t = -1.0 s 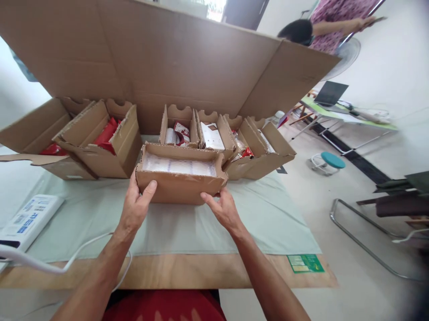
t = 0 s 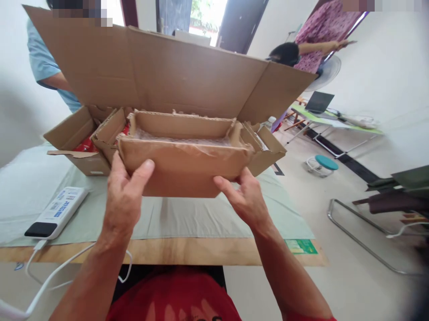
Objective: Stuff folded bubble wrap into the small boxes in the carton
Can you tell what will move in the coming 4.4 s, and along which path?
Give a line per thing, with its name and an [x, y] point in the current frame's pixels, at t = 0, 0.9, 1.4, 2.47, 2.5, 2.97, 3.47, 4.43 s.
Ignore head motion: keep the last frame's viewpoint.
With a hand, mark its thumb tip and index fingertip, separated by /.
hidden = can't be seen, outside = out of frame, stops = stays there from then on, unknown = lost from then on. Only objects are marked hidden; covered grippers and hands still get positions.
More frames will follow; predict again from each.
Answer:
small cardboard box with white contents: [184, 157] [190, 173] [135, 183] [159, 144] [159, 144] [159, 134] stops
small cardboard box with red snack packets: [111, 136] [111, 136] [111, 136] [111, 136] [111, 136] [111, 136] [117, 148] [183, 186]
folded bubble wrap pad: [181, 138] [187, 165] [136, 182] [160, 138] [160, 139] [160, 131] stops
left hand: [150, 159]/[141, 139] [169, 193]/[143, 170] [155, 236]/[120, 215] [178, 175]/[159, 159] [178, 174]/[159, 158] [165, 180]/[148, 165] [107, 201]/[99, 195] unknown
right hand: [214, 173]/[218, 165] [224, 182]/[219, 174] [156, 154]/[161, 143] [183, 166]/[177, 155] [183, 166]/[177, 155] [163, 159]/[158, 152] [125, 166]/[123, 170] [206, 206]/[207, 204]

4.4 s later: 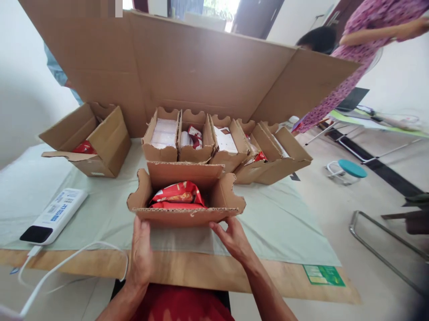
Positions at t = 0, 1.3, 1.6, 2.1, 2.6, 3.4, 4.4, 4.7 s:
small cardboard box with red snack packets: [185, 196] [188, 176] [185, 174] stops
clear bubble wrap sheet: hidden hidden hidden hidden [15, 189] [119, 256] [192, 239] [193, 231]
right hand: [211, 221]/[212, 217] [220, 197]/[222, 191] [219, 197]/[217, 196] [78, 212]/[78, 218] [38, 198]/[42, 203] [173, 248]/[165, 258] [228, 261]/[224, 264] [224, 255]/[220, 230]

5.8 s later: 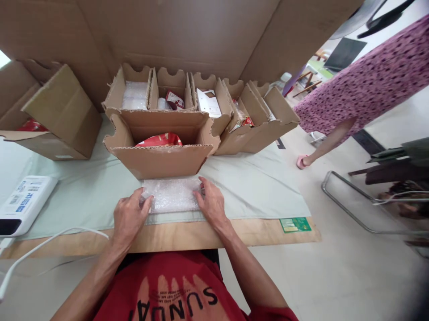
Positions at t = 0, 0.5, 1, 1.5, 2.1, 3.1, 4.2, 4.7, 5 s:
clear bubble wrap sheet: [172, 195] [167, 196] [177, 196] [179, 196] [180, 215] [177, 203] [184, 207] [185, 203] [184, 207]
left hand: [148, 196]/[144, 190] [151, 196]/[143, 182] [166, 206]/[172, 193] [166, 206]/[173, 193] [159, 214]/[177, 205] [169, 225]/[173, 221] [170, 221]/[174, 219] [174, 217]/[175, 204] [168, 223]/[165, 210]
right hand: [197, 190]/[197, 179] [184, 202]/[180, 190] [189, 201]/[187, 191] [196, 189]/[195, 181] [193, 228]/[188, 209] [187, 234]/[179, 222] [200, 212]/[191, 207] [186, 232]/[180, 222] [189, 218]/[181, 215]

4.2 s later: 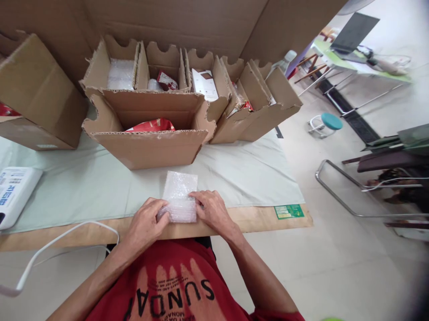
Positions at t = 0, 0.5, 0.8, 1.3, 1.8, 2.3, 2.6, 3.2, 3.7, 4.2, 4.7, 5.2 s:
clear bubble wrap sheet: [180, 197] [180, 193] [179, 197] [170, 210] [183, 213] [187, 113] [178, 123] [178, 125] [184, 126] stops
left hand: [165, 211]/[169, 209] [169, 207]/[171, 194] [162, 213]/[160, 200] [168, 215]/[167, 202] [176, 212]/[176, 188] [147, 151]/[144, 130] [146, 154]/[145, 132] [143, 158]/[139, 132] [138, 157]/[126, 144] [139, 163]/[128, 149] stops
right hand: [196, 202]/[188, 197] [182, 222]/[176, 212] [184, 208]/[176, 205] [188, 203]/[186, 193] [191, 209]/[191, 203] [196, 113]/[199, 109] [182, 124]/[188, 129] [182, 128]/[188, 131] [203, 151]/[206, 138] [193, 107]/[186, 103] unknown

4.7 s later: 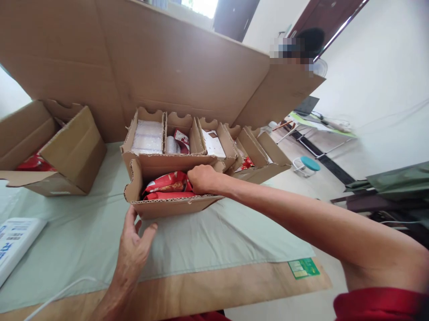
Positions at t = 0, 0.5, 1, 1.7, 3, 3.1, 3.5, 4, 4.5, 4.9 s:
small cardboard box with red snack packets: [173, 188] [173, 188] [173, 188] [158, 198] [42, 254] [21, 259] [38, 226] [77, 173] [92, 152] [72, 150]
clear bubble wrap sheet: [201, 183] [201, 183] [201, 183] [196, 194] [118, 193] [94, 192] [82, 179] [97, 147] [104, 131] [93, 132]
left hand: [155, 219]/[144, 202] [156, 218]/[145, 200] [151, 216]/[137, 198] [141, 236]/[126, 209] [78, 307]/[28, 281] [74, 310]/[17, 289] [100, 287]/[58, 264] [124, 213]/[93, 196] [127, 188]/[103, 171] [83, 237]/[44, 219]

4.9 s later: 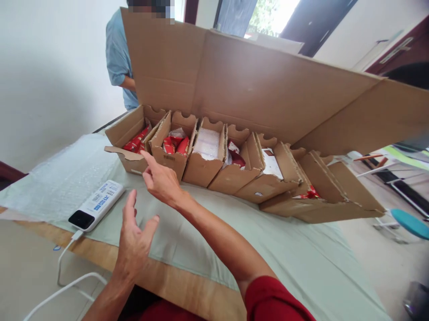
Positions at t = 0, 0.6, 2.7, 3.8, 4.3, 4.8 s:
small cardboard box with red and pink packets: [135, 140] [131, 153] [168, 234] [176, 235] [172, 235] [173, 235]
white power bank: [98, 205] [98, 205] [98, 205] [92, 215] [91, 220] [85, 230]
left hand: [156, 212]/[135, 189] [108, 214]/[95, 203] [63, 236]/[59, 225] [100, 222]/[88, 195] [91, 229]/[88, 198] [86, 231]/[78, 212]
right hand: [147, 176]/[139, 159] [139, 178]/[134, 167] [218, 256]/[198, 253] [224, 258]/[203, 253] [220, 259]/[204, 253] [217, 257]/[206, 245]

